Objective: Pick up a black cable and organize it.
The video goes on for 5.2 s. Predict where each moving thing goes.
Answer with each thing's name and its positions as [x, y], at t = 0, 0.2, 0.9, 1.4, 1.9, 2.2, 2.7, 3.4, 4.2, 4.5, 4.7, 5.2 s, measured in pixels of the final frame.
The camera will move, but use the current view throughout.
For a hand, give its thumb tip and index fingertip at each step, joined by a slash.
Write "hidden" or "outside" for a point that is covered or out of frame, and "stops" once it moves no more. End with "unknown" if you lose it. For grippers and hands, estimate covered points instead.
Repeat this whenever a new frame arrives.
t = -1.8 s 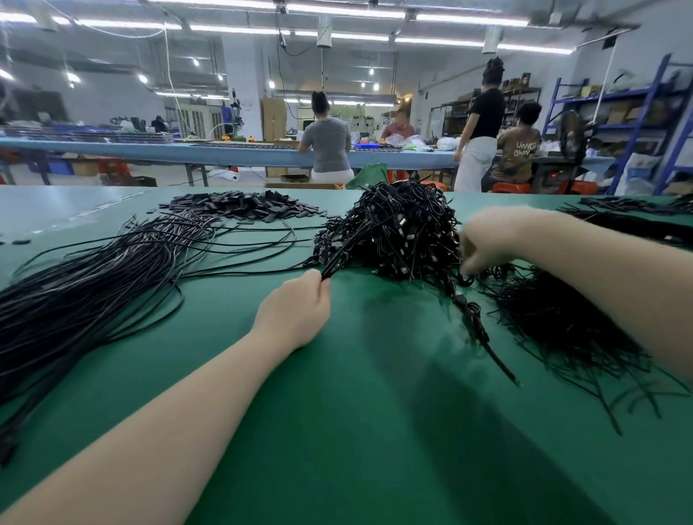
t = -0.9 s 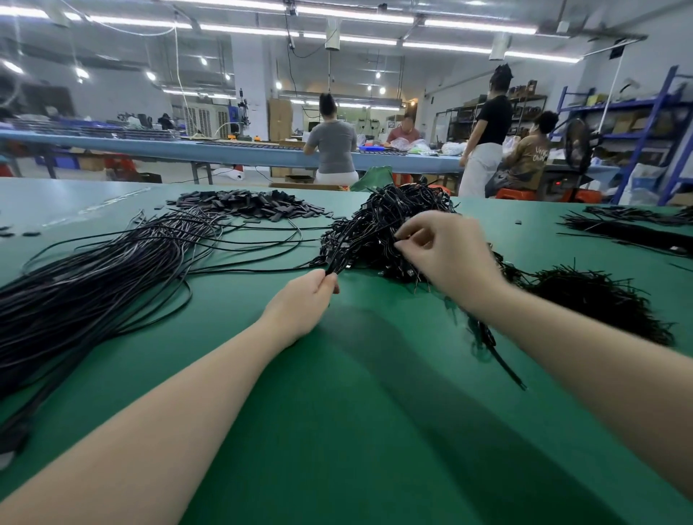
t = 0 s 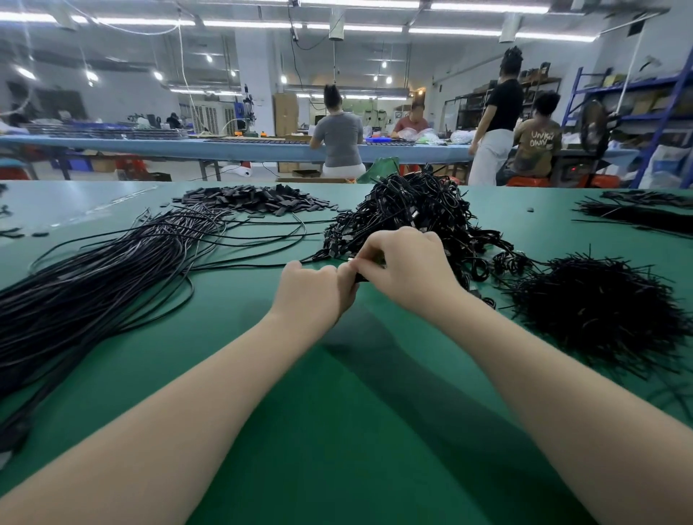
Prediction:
black USB cable: [358, 277] [385, 284] [354, 258] [355, 260] [349, 278] [353, 261] [360, 275] [359, 257] [345, 249] [353, 272] [355, 264] [362, 272]
black twist tie: [355, 263] [375, 273] [361, 268] [358, 274] [360, 274] [363, 262] [365, 261] [368, 260] [362, 254] hidden hidden hidden
left hand: [341, 291]/[330, 284] [349, 300]/[346, 297] [355, 263]/[350, 289] [354, 268]/[348, 289] [357, 272]/[355, 292] [366, 249]/[367, 263] [348, 234]/[374, 269] [362, 260]/[369, 244] [366, 262]/[371, 246] [359, 238]/[341, 232] [355, 247]/[369, 247] [364, 256]/[366, 257]
right hand: [355, 255]/[356, 264] [366, 256]/[378, 267] [359, 266]/[360, 274] [358, 278]/[356, 282] [385, 280]/[378, 277] [376, 265]/[379, 269] [379, 260]/[381, 263] [376, 259]/[371, 256] [381, 259]/[382, 261] [377, 256]/[379, 266] [377, 255]/[379, 261] [379, 259]/[384, 264]

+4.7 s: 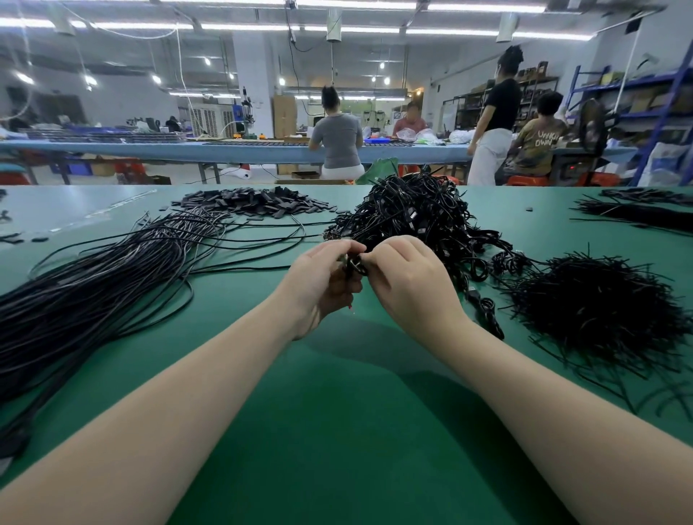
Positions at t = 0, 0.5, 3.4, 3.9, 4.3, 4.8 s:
black USB cable: hidden hidden [305, 283] [355, 316] [342, 315] [333, 259]
left hand: [354, 249]/[368, 249] [363, 257]/[365, 258] [330, 226]/[324, 226] [340, 270]/[354, 266] [333, 223]/[355, 235] [292, 156]/[296, 171]
right hand: [377, 256]/[378, 262] [378, 260]/[383, 265] [358, 276]/[380, 225] [385, 250]/[376, 272] [360, 267]/[352, 288] [343, 273]/[339, 303]

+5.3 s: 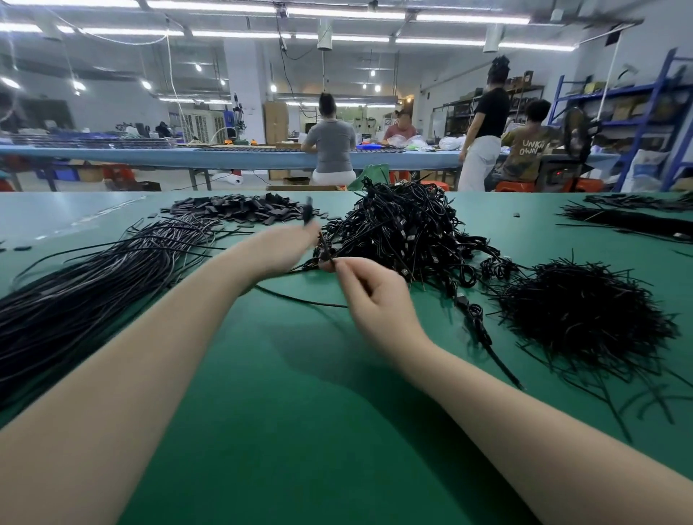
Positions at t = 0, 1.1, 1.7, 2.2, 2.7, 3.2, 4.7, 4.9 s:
black USB cable: [325, 255] [311, 258] [319, 280] [336, 284] [348, 284] [351, 293] [332, 268] [333, 268]
left hand: [322, 215]/[324, 239] [335, 237]/[345, 267] [329, 227]/[330, 241] [335, 247]/[346, 256] [354, 265]/[372, 281] [331, 293]/[331, 292] [328, 276]/[318, 302] [329, 278]/[319, 304]
right hand: [341, 264]/[324, 268] [370, 225]/[363, 255] [334, 265]/[325, 277] [334, 270]/[329, 294] [358, 300]/[358, 292] [360, 283]/[362, 293] [537, 352]/[544, 350] [527, 339]/[533, 335]

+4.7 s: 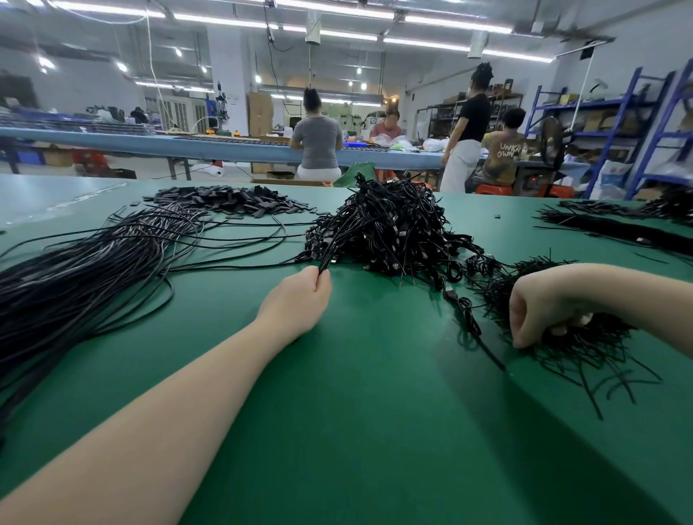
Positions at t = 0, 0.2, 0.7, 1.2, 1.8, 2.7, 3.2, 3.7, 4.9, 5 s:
black USB cable: [327, 260] [328, 260] [330, 263] [320, 265] [336, 284] [339, 254] [339, 252] [342, 251] [348, 272] [351, 277]
black twist tie: hidden hidden [502, 293] [345, 281] [333, 276] hidden hidden [346, 264] hidden hidden
left hand: [323, 268]/[314, 293] [325, 269]/[314, 294] [326, 270]/[314, 295] [330, 268]/[318, 290] [329, 286]/[340, 262] [347, 257]/[343, 279] [339, 258]/[346, 270] [338, 259]/[349, 269] [340, 255]/[361, 266] [339, 255]/[362, 263]
right hand: [518, 341]/[524, 339] [509, 329]/[515, 326] [507, 288]/[499, 289] [346, 253]/[340, 249] [337, 266]/[326, 267] [349, 266]/[375, 264] [339, 264]/[343, 278] [344, 269]/[344, 273] [364, 268]/[362, 272] [367, 265]/[366, 271]

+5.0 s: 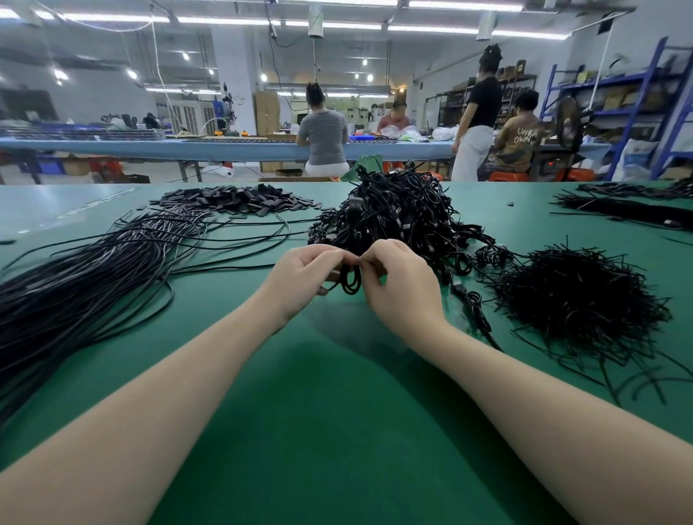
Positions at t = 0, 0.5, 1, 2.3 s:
left hand: [337, 252]/[361, 260] [350, 273]/[360, 254] [328, 280]/[364, 258] [355, 276]/[355, 251]

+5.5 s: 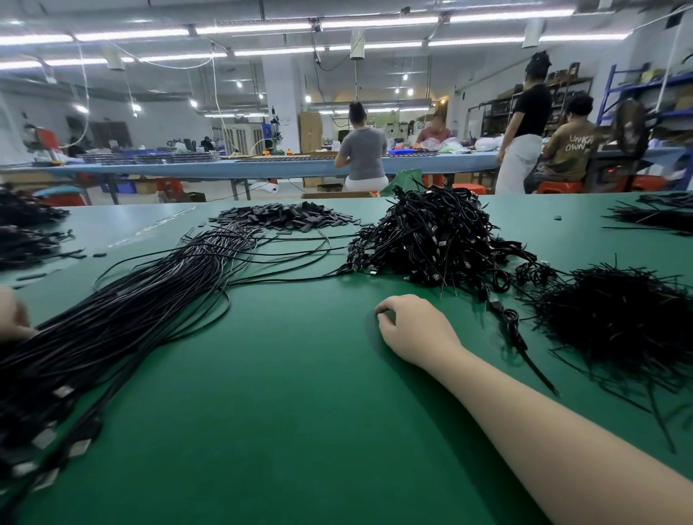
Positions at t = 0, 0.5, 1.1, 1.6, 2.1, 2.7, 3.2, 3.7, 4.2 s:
black USB cable: hidden hidden [294, 304] [417, 329] [383, 350] [348, 387] [337, 276] [348, 251] [356, 266]
right hand: [384, 310]/[375, 308] [384, 310]/[376, 308] [397, 282]/[399, 252] [477, 281]/[475, 268] [385, 280]/[389, 289] [357, 299]/[356, 317] [340, 284]/[324, 305] [353, 260]/[333, 281] [391, 217]/[381, 247]

